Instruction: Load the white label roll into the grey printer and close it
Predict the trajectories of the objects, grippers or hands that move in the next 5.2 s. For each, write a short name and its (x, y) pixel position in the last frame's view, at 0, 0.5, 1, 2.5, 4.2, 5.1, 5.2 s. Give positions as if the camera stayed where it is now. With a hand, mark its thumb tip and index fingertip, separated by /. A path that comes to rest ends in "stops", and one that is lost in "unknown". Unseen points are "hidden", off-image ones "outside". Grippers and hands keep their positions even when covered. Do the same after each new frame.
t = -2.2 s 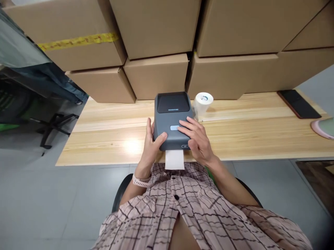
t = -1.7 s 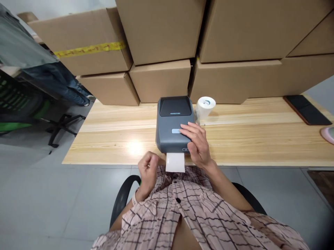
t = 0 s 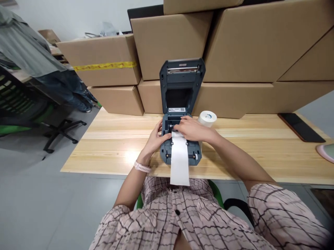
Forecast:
grey label printer with hinged lid: (180, 115) (180, 115) (180, 115) (180, 115) (180, 115) (181, 125) (182, 135)
small narrow white label roll: (177, 134) (176, 137) (230, 136) hidden (224, 136) stops
large wide white label roll: (207, 121) (207, 121) (207, 121) (179, 128) (178, 130) stops
left hand: (173, 134)/(166, 118) (167, 135)/(161, 116) (168, 135)/(161, 117) (167, 134)/(156, 116) (171, 133)/(165, 118) (154, 142)/(147, 126) (154, 138)/(148, 124)
right hand: (181, 131)/(176, 133) (177, 135)/(169, 133) (230, 140)/(221, 129) (176, 139)/(173, 126) (175, 185)/(167, 153) (219, 131)/(194, 111) (208, 145)/(190, 125)

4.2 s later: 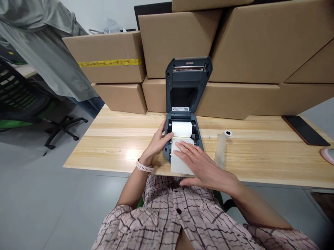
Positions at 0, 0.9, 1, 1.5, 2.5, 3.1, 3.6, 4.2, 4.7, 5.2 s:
grey label printer with hinged lid: (183, 113) (185, 124) (186, 134) (183, 135) (184, 137) (187, 137) (185, 117) (184, 112) stops
large wide white label roll: (182, 129) (182, 130) (182, 130) (182, 130) (182, 130) (182, 130) (182, 130) (181, 128) (193, 124) (215, 121)
left hand: (175, 132)/(168, 116) (158, 140)/(150, 124) (158, 136)/(151, 122) (172, 144)/(161, 127) (180, 168)/(178, 179) (162, 154)/(164, 136) (171, 124)/(168, 113) (168, 134)/(168, 117) stops
right hand: (178, 184)/(171, 152) (226, 130)/(200, 110) (214, 144)/(196, 123) (198, 159)/(189, 141) (186, 155)/(183, 145) (211, 164)/(207, 135) (201, 87)/(214, 59) (175, 131)/(168, 113) (195, 133)/(177, 107) (213, 124)/(210, 104)

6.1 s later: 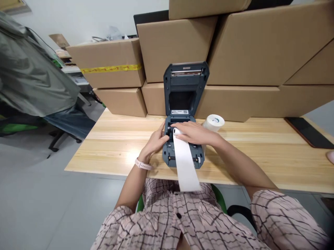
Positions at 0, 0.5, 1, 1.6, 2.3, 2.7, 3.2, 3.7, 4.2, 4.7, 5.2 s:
grey label printer with hinged lid: (182, 116) (182, 116) (182, 116) (182, 116) (182, 116) (183, 117) (182, 141) (183, 139) (183, 142) (184, 137) (182, 117)
left hand: (168, 138)/(166, 121) (168, 138)/(167, 120) (169, 137)/(168, 121) (175, 136)/(169, 119) (173, 137)/(166, 123) (158, 159)/(158, 150) (156, 147)/(151, 134) (174, 148)/(163, 133) (186, 176)/(183, 182) (155, 141)/(157, 143) (175, 135)/(169, 120)
right hand: (177, 135)/(171, 127) (183, 150)/(177, 150) (192, 165)/(174, 160) (194, 167)/(174, 161) (219, 103)/(221, 78) (212, 54)/(204, 45) (204, 156)/(190, 143) (194, 162)/(185, 150) (185, 156)/(182, 148) (209, 140)/(208, 103) (191, 107)/(184, 105)

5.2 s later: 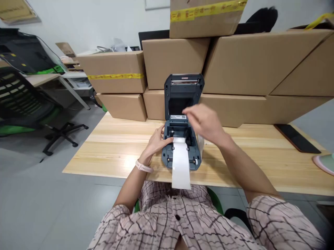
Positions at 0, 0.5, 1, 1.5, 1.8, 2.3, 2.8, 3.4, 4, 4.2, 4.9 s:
small narrow white label roll: (179, 140) (177, 140) (228, 141) (225, 140) stops
large wide white label roll: (210, 129) (210, 129) (210, 129) (210, 129) (207, 127) (180, 132) (179, 135) stops
left hand: (174, 138)/(169, 124) (168, 138)/(164, 123) (168, 138)/(165, 123) (168, 138)/(166, 123) (168, 138)/(166, 123) (167, 138)/(165, 124) (167, 138)/(166, 124) (168, 138)/(166, 124) stops
right hand: (188, 111)/(183, 109) (180, 139)/(172, 140) (225, 145)/(219, 141) (220, 137)/(215, 123) (208, 133)/(201, 123) (180, 141)/(177, 130) (175, 143)/(170, 133) (179, 188)/(169, 158) (181, 189)/(169, 158) (181, 191)/(169, 158) (208, 70)/(196, 70)

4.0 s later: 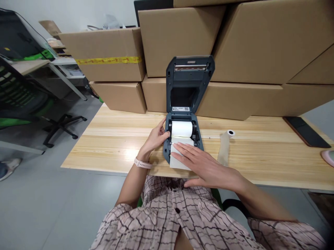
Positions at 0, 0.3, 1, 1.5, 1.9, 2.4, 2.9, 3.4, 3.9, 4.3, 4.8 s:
grey label printer with hinged lid: (184, 113) (184, 113) (184, 113) (184, 135) (183, 136) (184, 138) (184, 138) (184, 138) (187, 135) (186, 116) (184, 113)
left hand: (170, 133)/(167, 117) (170, 132)/(167, 117) (171, 131)/(167, 118) (168, 139)/(159, 123) (176, 146)/(159, 129) (170, 154)/(161, 141) (180, 165)/(181, 174) (161, 158)/(161, 148) (159, 150)/(164, 132) (169, 121)/(166, 111) (169, 134)/(169, 119)
right hand: (183, 187)/(170, 154) (184, 188)/(170, 155) (220, 52)/(204, 53) (201, 147)/(188, 134) (197, 153)/(187, 138) (197, 153)/(188, 139) (193, 156)/(184, 143) (206, 161)/(207, 136) (210, 168)/(210, 132) (199, 86)/(221, 47) (181, 115)/(179, 92)

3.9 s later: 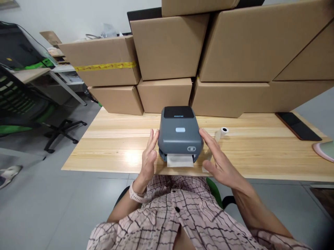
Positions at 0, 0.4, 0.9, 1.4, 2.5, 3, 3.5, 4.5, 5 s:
grey label printer with hinged lid: (180, 133) (178, 115) stops
small narrow white label roll: (224, 132) hidden hidden hidden (223, 135) (175, 130) (175, 133) stops
large wide white label roll: (177, 128) (177, 128) (177, 128) (180, 127) (206, 119) stops
left hand: (153, 148)/(158, 131) (164, 121)/(161, 111) (164, 134)/(165, 119) (164, 133)/(165, 118) (164, 133)/(166, 118) (164, 133)/(165, 119) (164, 134)/(166, 119) (171, 131)/(165, 117) (171, 130)/(166, 118)
right hand: (200, 161)/(200, 129) (187, 86)/(204, 50) (174, 114)/(170, 93) (184, 135)/(167, 113) (222, 138)/(216, 132) (173, 132)/(168, 124) (175, 139)/(171, 139) (177, 155)/(170, 149) (182, 154)/(172, 148)

